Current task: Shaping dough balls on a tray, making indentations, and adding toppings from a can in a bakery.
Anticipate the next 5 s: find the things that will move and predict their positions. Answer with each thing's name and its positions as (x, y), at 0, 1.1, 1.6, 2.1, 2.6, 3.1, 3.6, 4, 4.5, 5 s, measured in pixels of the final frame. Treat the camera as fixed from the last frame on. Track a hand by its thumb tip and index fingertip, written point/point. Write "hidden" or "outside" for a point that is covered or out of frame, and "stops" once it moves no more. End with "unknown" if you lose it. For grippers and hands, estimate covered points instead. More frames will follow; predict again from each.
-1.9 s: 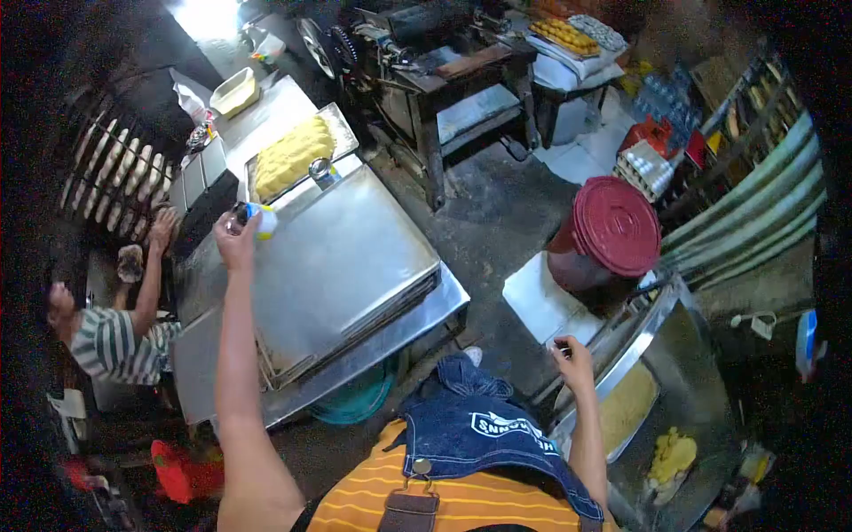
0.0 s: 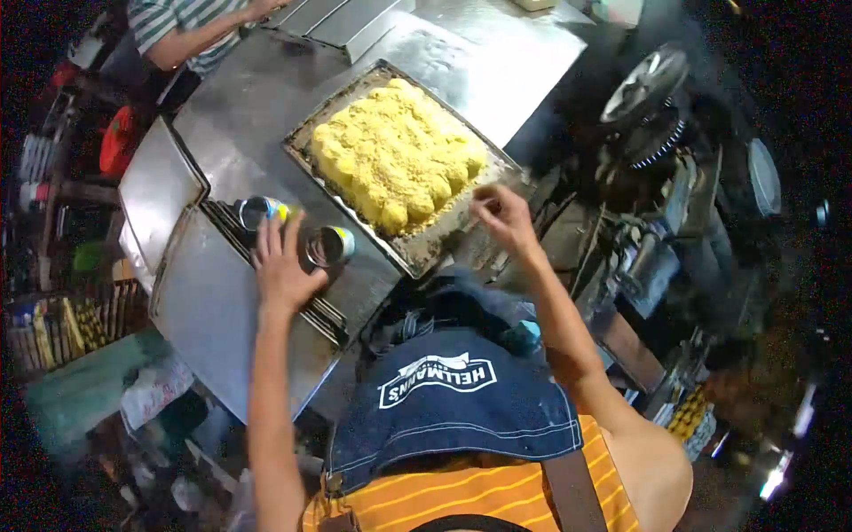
yellow dough ball: hidden (398, 221) (223, 297) (168, 310) (165, 319) stops
yellow dough ball: hidden (474, 166) (281, 215) (179, 279) (176, 288) stops
yellow dough ball: hidden hidden hidden hidden hidden hidden hidden (461, 180) (272, 225) (191, 254)
yellow dough ball: hidden hidden hidden hidden hidden hidden hidden (420, 202) (221, 308) (199, 321)
left hand: (322, 269)/(310, 220) (408, 234)/(391, 211) (244, 294)/(218, 283) (182, 310)/(158, 308) (233, 332)/(216, 333) (194, 350)/(179, 351) (381, 270)/(360, 246) (430, 218)/(420, 192) (243, 311)/(220, 303) (219, 334)/(189, 333)
right hand: (474, 206)/(478, 192) (471, 185)/(472, 159) (297, 220)/(290, 195) (192, 287)/(180, 257) (395, 167)/(402, 157) (228, 295)/(220, 281) (447, 167)/(461, 135) (464, 195)/(462, 169) (282, 236)/(269, 209) (233, 260)/(220, 232)

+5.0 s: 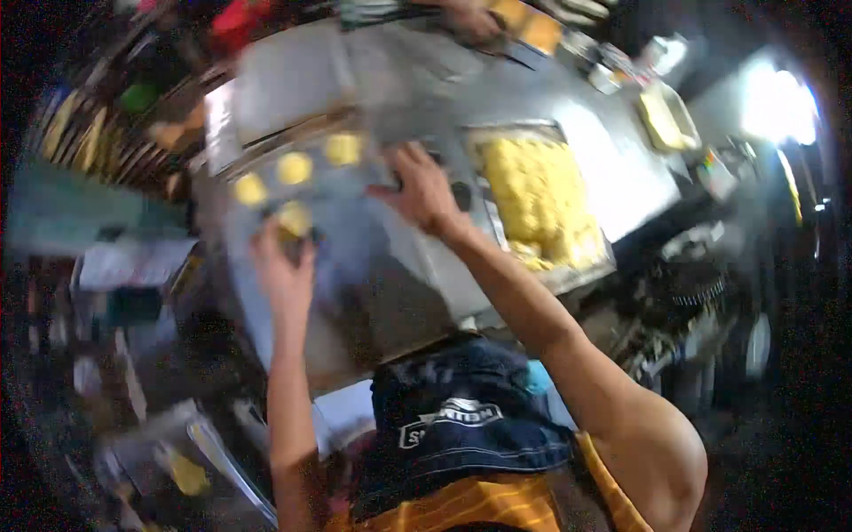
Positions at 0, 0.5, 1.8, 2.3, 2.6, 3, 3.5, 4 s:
yellow dough ball: hidden (509, 216) (254, 228) (245, 230) stops
yellow dough ball: hidden (578, 224) (345, 183) stops
yellow dough ball: hidden hidden hidden hidden hidden (527, 234) (278, 269) (262, 271)
yellow dough ball: hidden hidden hidden hidden (587, 230) (572, 229) (352, 237) (313, 243)
left hand: (303, 246)/(270, 222) (521, 240)/(517, 208) (262, 241)/(244, 217) (394, 262)/(371, 233) (539, 249)/(539, 217) (535, 251)/(530, 227) (297, 284)/(275, 259) (301, 286)/(268, 271)
right hand: (376, 186)/(386, 152) (576, 231)/(584, 204) (298, 222)/(291, 200) (471, 223)/(481, 200) (576, 236)/(589, 211) (571, 236)/(577, 224) (367, 247)/(359, 228) (459, 237)/(464, 212)

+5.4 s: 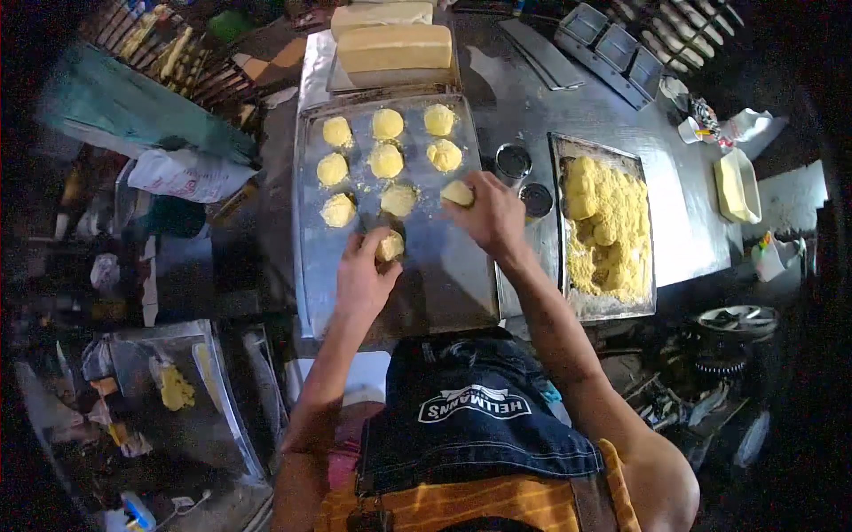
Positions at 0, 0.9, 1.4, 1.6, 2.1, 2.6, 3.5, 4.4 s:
yellow dough ball: hidden (573, 202) (537, 261) (391, 264) (333, 255) stops
yellow dough ball: hidden (632, 228) (596, 259) (494, 256) (453, 243) stops
yellow dough ball: hidden hidden hidden hidden hidden (578, 181) (492, 279) (342, 300)
yellow dough ball: hidden hidden hidden hidden hidden (636, 214) (572, 261) (402, 287)
left hand: (397, 264)/(387, 230) (576, 223)/(580, 197) (540, 276)/(535, 248) (412, 280)/(394, 253) (355, 277)/(318, 251) (575, 220)/(585, 182) (494, 294)/(487, 263) (353, 353)/(322, 337)
right hand: (453, 205)/(470, 187) (625, 239)/(633, 222) (589, 268)/(593, 247) (494, 263)/(501, 242) (520, 264)/(540, 244) (633, 229)/(646, 207) (566, 268)/(572, 246) (605, 271)/(619, 264)

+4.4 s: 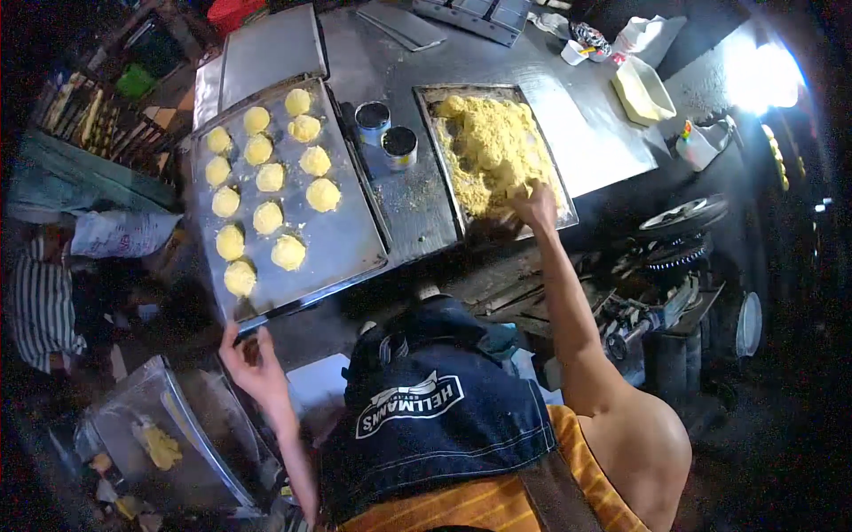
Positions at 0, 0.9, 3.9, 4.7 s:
yellow dough ball: (520, 194) (347, 230) hidden (345, 238)
left hand: (263, 330)/(233, 322) (300, 364)/(274, 352) (341, 458)/(343, 457) (312, 403)/(317, 406)
right hand: (509, 197)/(523, 186) (351, 244)/(357, 207) (267, 228)/(240, 214) (296, 200)/(270, 181)

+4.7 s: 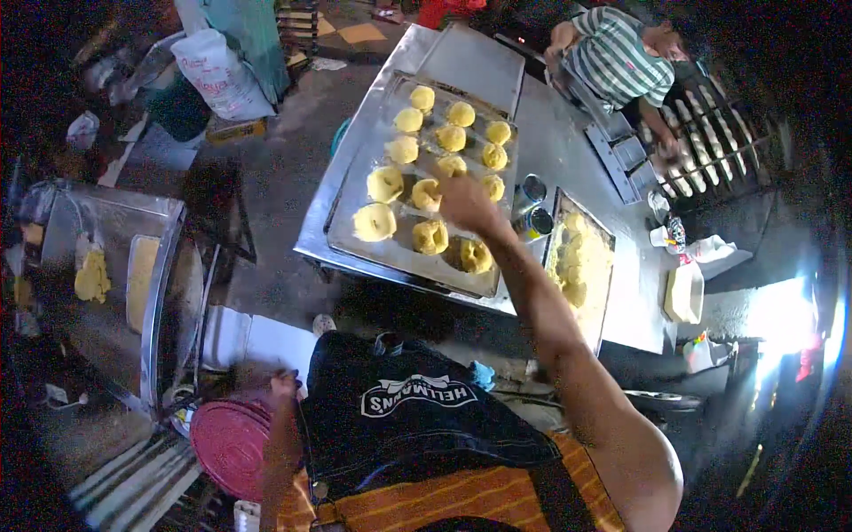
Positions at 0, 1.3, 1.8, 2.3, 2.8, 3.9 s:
left hand: (282, 360)/(286, 366) (265, 318)/(259, 315) (313, 392)/(311, 393) (274, 306)/(276, 302) (270, 312)/(262, 310) (289, 334)/(279, 329)
right hand: (446, 197)/(437, 166) (423, 172)/(414, 132) (415, 120)/(403, 92) (445, 112)/(431, 87) (429, 114)/(428, 87) (469, 117)/(466, 102)

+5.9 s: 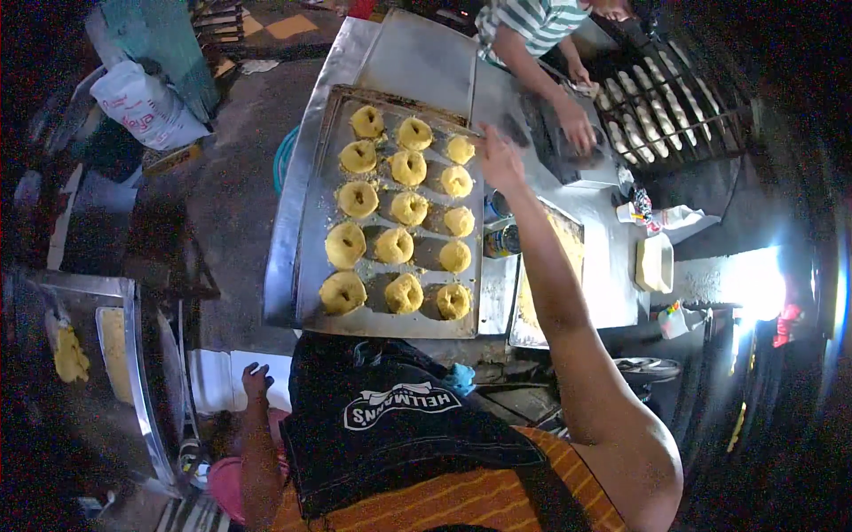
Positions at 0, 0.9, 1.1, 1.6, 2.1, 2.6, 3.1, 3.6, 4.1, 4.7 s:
open tin can with blue and yellow label: (497, 205) (497, 205) (497, 205) (497, 205) (497, 205) (497, 205) (497, 205) (503, 206) (615, 302) (551, 327)
left hand: (267, 364)/(258, 358) (293, 398)/(285, 392) (296, 412)/(289, 402) (281, 373)/(271, 365) (280, 368)/(269, 359) (294, 403)/(290, 399) (269, 363)/(260, 355) (283, 421)/(281, 418) (482, 315)/(468, 257) (486, 300)/(473, 230)
right hand: (486, 150)/(485, 124) (488, 217)/(476, 189) (488, 232)/(480, 197) (483, 235)/(465, 206) (480, 271)/(468, 231) (463, 274)/(452, 232) (523, 246)/(538, 239) (475, 213)/(492, 183) (528, 275)/(543, 210) (515, 268)/(484, 247)

